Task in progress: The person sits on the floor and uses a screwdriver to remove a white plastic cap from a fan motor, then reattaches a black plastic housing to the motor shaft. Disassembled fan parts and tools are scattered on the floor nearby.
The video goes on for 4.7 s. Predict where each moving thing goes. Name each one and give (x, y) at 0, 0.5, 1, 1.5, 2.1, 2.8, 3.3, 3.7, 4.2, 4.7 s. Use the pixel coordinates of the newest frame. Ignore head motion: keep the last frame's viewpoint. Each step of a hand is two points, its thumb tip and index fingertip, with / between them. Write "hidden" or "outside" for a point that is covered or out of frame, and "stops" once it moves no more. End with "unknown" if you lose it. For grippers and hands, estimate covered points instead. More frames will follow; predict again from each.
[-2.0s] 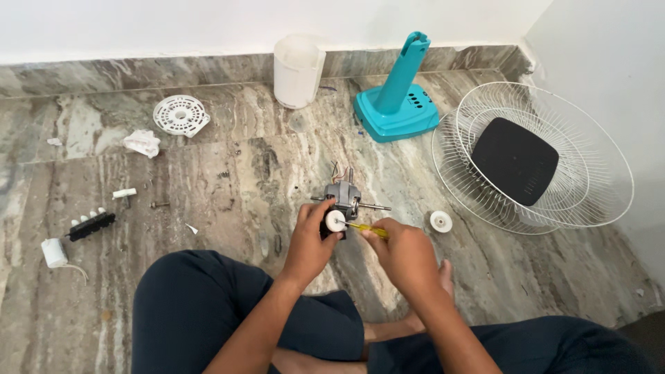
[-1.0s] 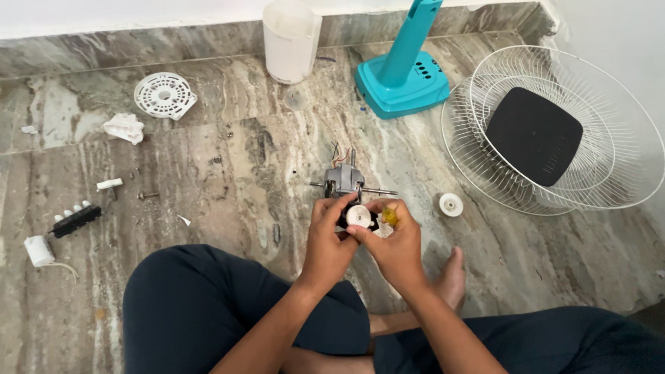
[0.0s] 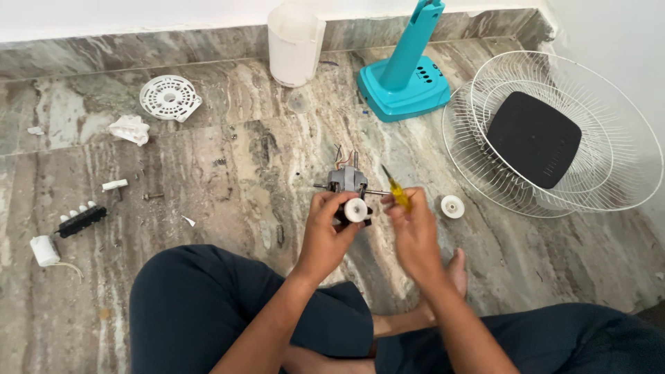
yellow-handled screwdriver: (398, 193) (396, 211) (395, 213) (389, 212) (388, 215) stops
right hand: (387, 208)/(392, 199) (397, 212)/(400, 206) (394, 214)/(399, 209) (386, 219)/(392, 208) (381, 221)/(389, 209) (390, 223)/(385, 209) (387, 223)/(384, 210) (385, 224)/(385, 209) (381, 224)/(385, 208) (380, 223)/(385, 208)

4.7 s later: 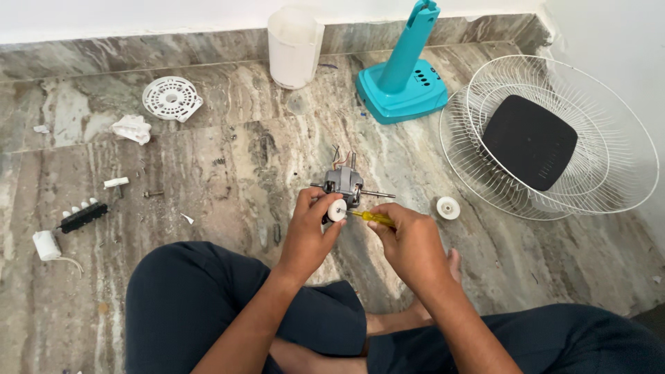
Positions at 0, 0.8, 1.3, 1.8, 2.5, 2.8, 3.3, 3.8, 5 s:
yellow-handled screwdriver: (374, 217) (377, 215) (371, 217) (374, 218) (373, 213) (374, 214) (372, 212) (385, 190) (350, 160)
black plastic gear housing with white cap: (335, 212) (334, 211) (334, 212) (332, 211) (332, 211) (332, 211) (329, 207) (314, 192) (307, 168)
left hand: (343, 222)/(339, 196) (343, 221)/(337, 195) (343, 221)/(337, 195) (341, 222)/(337, 196) (341, 220)/(336, 195) (341, 221)/(336, 195) (337, 218)/(330, 192) (329, 199)/(314, 173) (288, 170)/(287, 156)
right hand: (370, 224)/(376, 209) (366, 220)/(380, 212) (371, 212)/(386, 221) (371, 220)/(385, 219) (372, 219)/(378, 207) (369, 220)/(377, 208) (370, 219)/(379, 214) (401, 196)/(386, 210) (320, 181)/(337, 177)

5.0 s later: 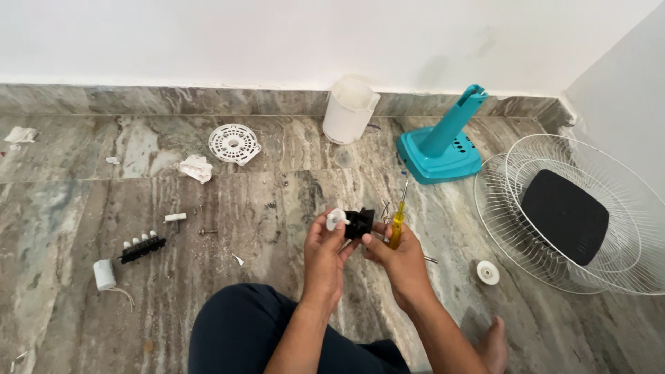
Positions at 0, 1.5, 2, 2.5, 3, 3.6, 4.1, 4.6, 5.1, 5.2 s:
yellow-handled screwdriver: (398, 220) (408, 215) (384, 211) (359, 166) (316, 133) (310, 134) (315, 128) (316, 134) (422, 189) (435, 208)
black plastic gear housing with white cap: (355, 223) (352, 230) (349, 222) (325, 170) (287, 139) (285, 142) (275, 144) stops
left hand: (339, 224)/(335, 210) (364, 240)/(351, 216) (354, 242)/(342, 203) (332, 180)/(323, 160) (294, 170)/(273, 149) (269, 160)/(252, 152) (265, 158)/(254, 150) (269, 153)/(266, 148) (316, 187)/(314, 178) (334, 207)/(329, 195)
right hand: (368, 238)/(383, 235) (384, 228)/(395, 230) (355, 232)/(367, 217) (333, 183)/(342, 172) (293, 151)/(305, 144) (290, 151)/(304, 148) (296, 139)/(307, 140) (303, 138)/(302, 147) (426, 190)/(412, 206) (434, 211)/(420, 221)

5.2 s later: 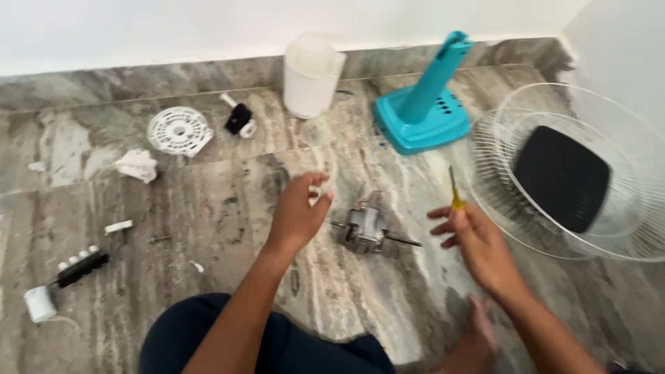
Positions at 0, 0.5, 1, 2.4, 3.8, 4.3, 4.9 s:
yellow-handled screwdriver: (457, 204) (485, 233) (472, 248) (458, 291) (492, 264) (535, 272) (505, 268)
grey metal fan motor: (365, 229) (385, 229) (396, 243) (459, 275) (473, 281) (463, 276) (471, 279)
left hand: (330, 193)/(325, 176) (374, 247)/(347, 202) (401, 260)/(367, 217) (448, 317)/(466, 269) (449, 297)/(466, 251) (440, 296)/(441, 248) (447, 292)/(448, 244)
right hand: (457, 210)/(437, 217) (471, 241)/(463, 244) (466, 256)/(468, 243) (446, 271)/(452, 272) (460, 264)/(480, 255) (552, 245)/(520, 247) (511, 265)/(526, 257)

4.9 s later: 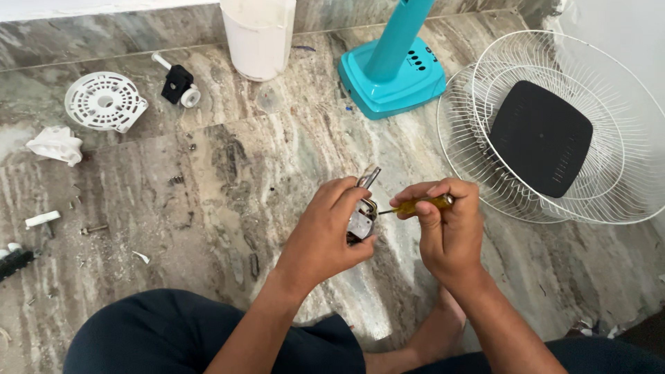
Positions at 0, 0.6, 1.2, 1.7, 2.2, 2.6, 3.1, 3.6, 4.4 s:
yellow-handled screwdriver: (416, 207) (399, 211) (413, 196) (408, 194) (406, 196) (401, 199) (404, 202) stops
grey metal fan motor: (359, 221) (356, 217) (366, 215) (359, 210) (362, 208) (355, 206) (361, 216) stops
left hand: (372, 241)/(365, 194) (369, 235)/(357, 190) (380, 233)/(373, 190) (373, 224)/(362, 187) (371, 229)/(368, 188) (363, 225)/(360, 186) (371, 240)/(372, 201) (366, 239)/(369, 200) (365, 243)/(370, 202)
right hand: (420, 203)/(434, 192) (387, 216)/(406, 199) (401, 193)/(417, 179) (399, 191)/(418, 181) (396, 197)/(414, 184) (390, 200)/(409, 189) (394, 194)/(410, 184) (403, 206)/(412, 194) (398, 202)/(410, 188)

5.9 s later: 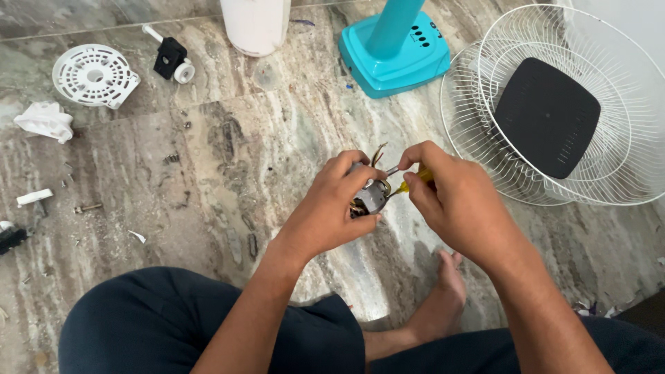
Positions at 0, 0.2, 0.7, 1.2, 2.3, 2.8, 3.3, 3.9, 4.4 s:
yellow-handled screwdriver: (412, 181) (416, 182) (413, 178) (415, 182) (406, 185) (399, 192) (407, 175) (403, 188) (409, 192)
grey metal fan motor: (369, 194) (367, 194) (364, 191) (367, 192) (354, 196) (350, 192) (350, 194) (359, 195) (358, 195)
left hand: (376, 220)/(380, 177) (376, 219)/(379, 175) (371, 217)/(377, 173) (371, 215)/(377, 173) (371, 218)/(361, 180) (367, 211)/(359, 176) (365, 213)/(359, 180) (370, 215)/(367, 184) (371, 218)/(368, 187)
right hand: (407, 182)/(408, 165) (410, 183)/(410, 168) (419, 157)/(403, 161) (445, 141)/(432, 184) (447, 144)/(419, 175) (420, 164)/(412, 200) (426, 132)/(427, 127) (439, 134)/(416, 133) (422, 152)/(402, 118)

